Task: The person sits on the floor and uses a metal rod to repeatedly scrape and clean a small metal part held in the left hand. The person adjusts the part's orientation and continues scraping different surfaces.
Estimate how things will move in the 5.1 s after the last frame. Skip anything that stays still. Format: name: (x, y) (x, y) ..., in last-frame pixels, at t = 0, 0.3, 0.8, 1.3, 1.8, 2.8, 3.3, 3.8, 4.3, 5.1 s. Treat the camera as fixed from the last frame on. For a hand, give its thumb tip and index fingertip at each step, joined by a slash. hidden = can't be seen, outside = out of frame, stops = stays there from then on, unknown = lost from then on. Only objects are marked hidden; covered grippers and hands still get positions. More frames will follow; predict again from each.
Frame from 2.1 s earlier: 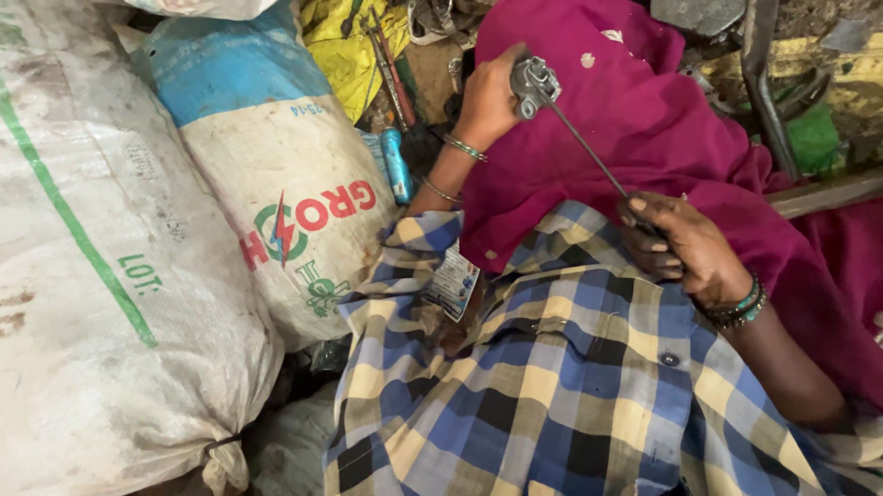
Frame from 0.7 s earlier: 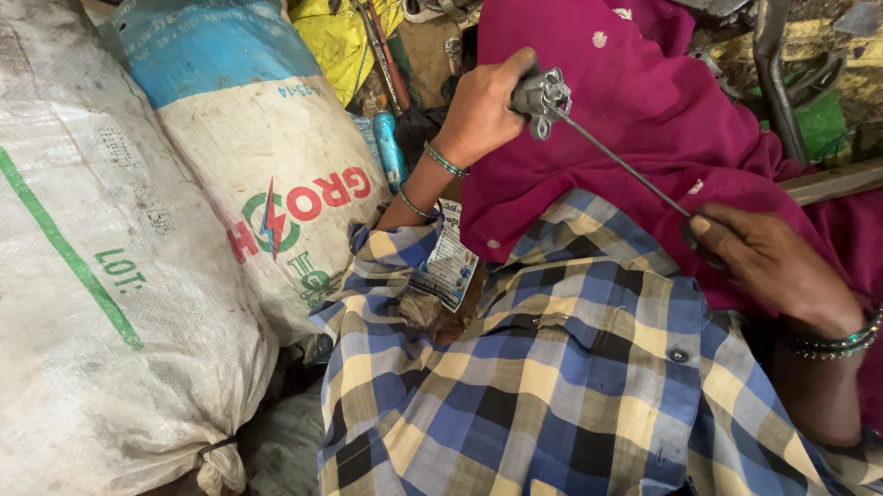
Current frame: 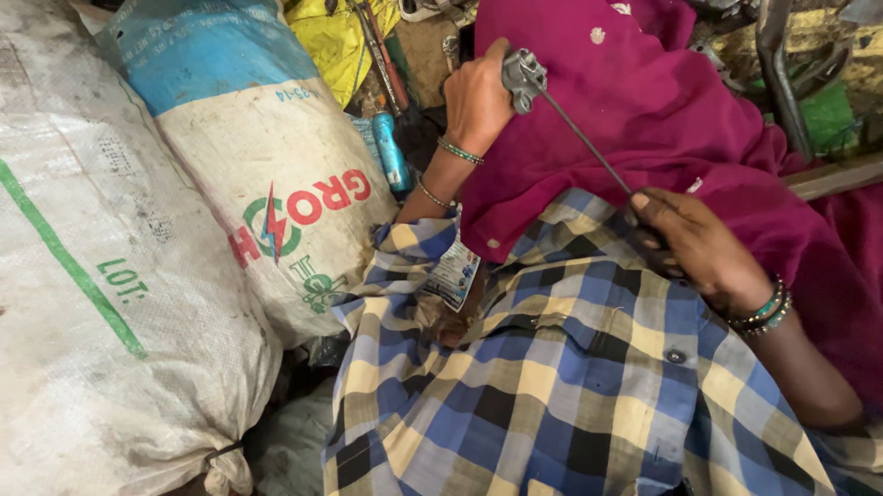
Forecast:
small grey metal part: (521, 77) (521, 73) (524, 65) (579, 86) (532, 92) (542, 132) (527, 100) (527, 84) (530, 92) (512, 80)
long thin screwdriver rod: (600, 158) (591, 158) (580, 159) (752, 91) (645, 187) (654, 222) (604, 187) (584, 171) (603, 171) (634, 188)
left hand: (515, 76)/(503, 39) (516, 77)/(501, 42) (514, 65)/(499, 39) (559, 93)/(555, 60) (540, 89)/(518, 48) (550, 117)/(548, 89) (532, 95)/(519, 58) (517, 80)/(503, 51) (526, 120)/(515, 76) (500, 92)/(489, 51)
right hand: (638, 201)/(638, 229) (626, 199)/(621, 227) (616, 203)/(599, 223) (749, 151)/(721, 186) (701, 255)/(701, 262) (714, 277)/(722, 281) (649, 244)/(645, 260) (613, 205)/(616, 236) (638, 215)/(643, 248) (704, 257)/(701, 262)

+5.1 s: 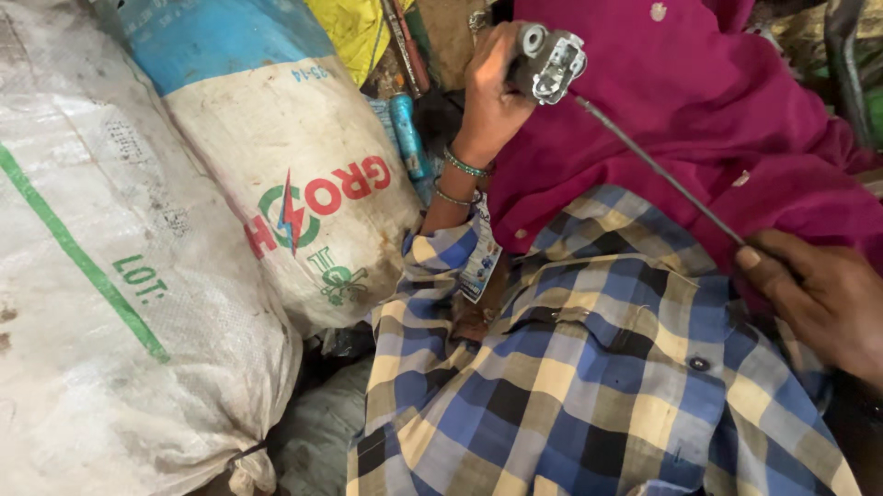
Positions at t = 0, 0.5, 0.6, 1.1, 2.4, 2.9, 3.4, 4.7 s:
small grey metal part: (549, 63) (565, 81) (569, 86) (571, 66) (567, 101) (602, 64) outside outside
long thin screwdriver rod: (672, 182) (665, 198) (666, 199) (657, 186) (671, 195) (722, 158) outside outside
hammer with dark metal handle: (843, 21) (843, 21) (843, 21) (843, 21) (843, 21) (843, 21) (843, 21) outside
left hand: (535, 75)/(527, 30) (540, 78)/(550, 38) (536, 82)/(556, 45) (577, 84)/(560, 40) (557, 110)/(554, 61) (606, 100)/(588, 37) outside outside
right hand: (746, 258)/(741, 262) (732, 267)/(735, 268) (733, 265)/(735, 262) (709, 258)/(708, 269) (726, 261)/(721, 274) (770, 223)/(779, 225) outside (853, 43)/(878, 55)

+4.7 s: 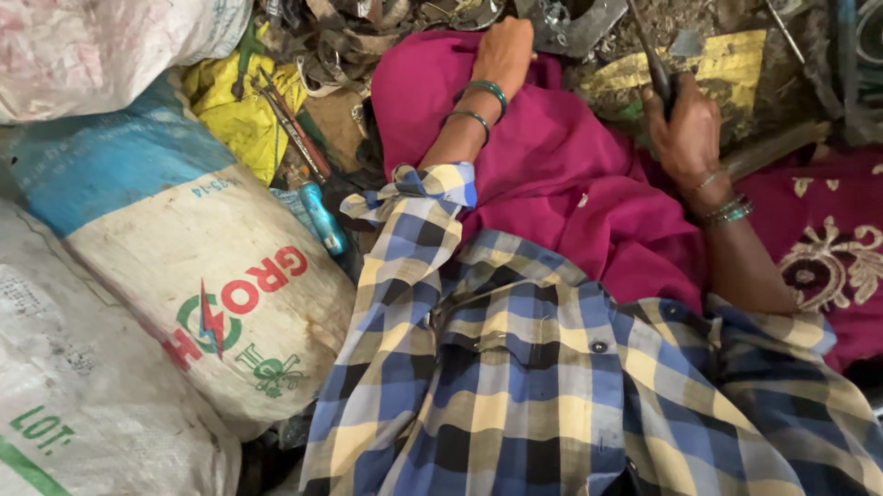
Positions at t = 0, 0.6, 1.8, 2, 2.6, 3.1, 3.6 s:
hammer with dark metal handle: (651, 52) (653, 23) (659, 17) (568, 39) (557, 32) (579, 25) (717, 34)
left hand: (538, 40)/(528, 43) (537, 37)/(531, 34) (531, 23)/(535, 31) (532, 17)/(536, 25) (538, 16)/(541, 23) (537, 19)/(543, 23) (532, 3)/(531, 14)
right hand: (647, 86)/(667, 92) (651, 46)/(658, 44) (670, 71)/(669, 40) (609, 78)/(628, 79) (588, 60)/(609, 63) (606, 48)/(629, 56) (708, 9)/outside

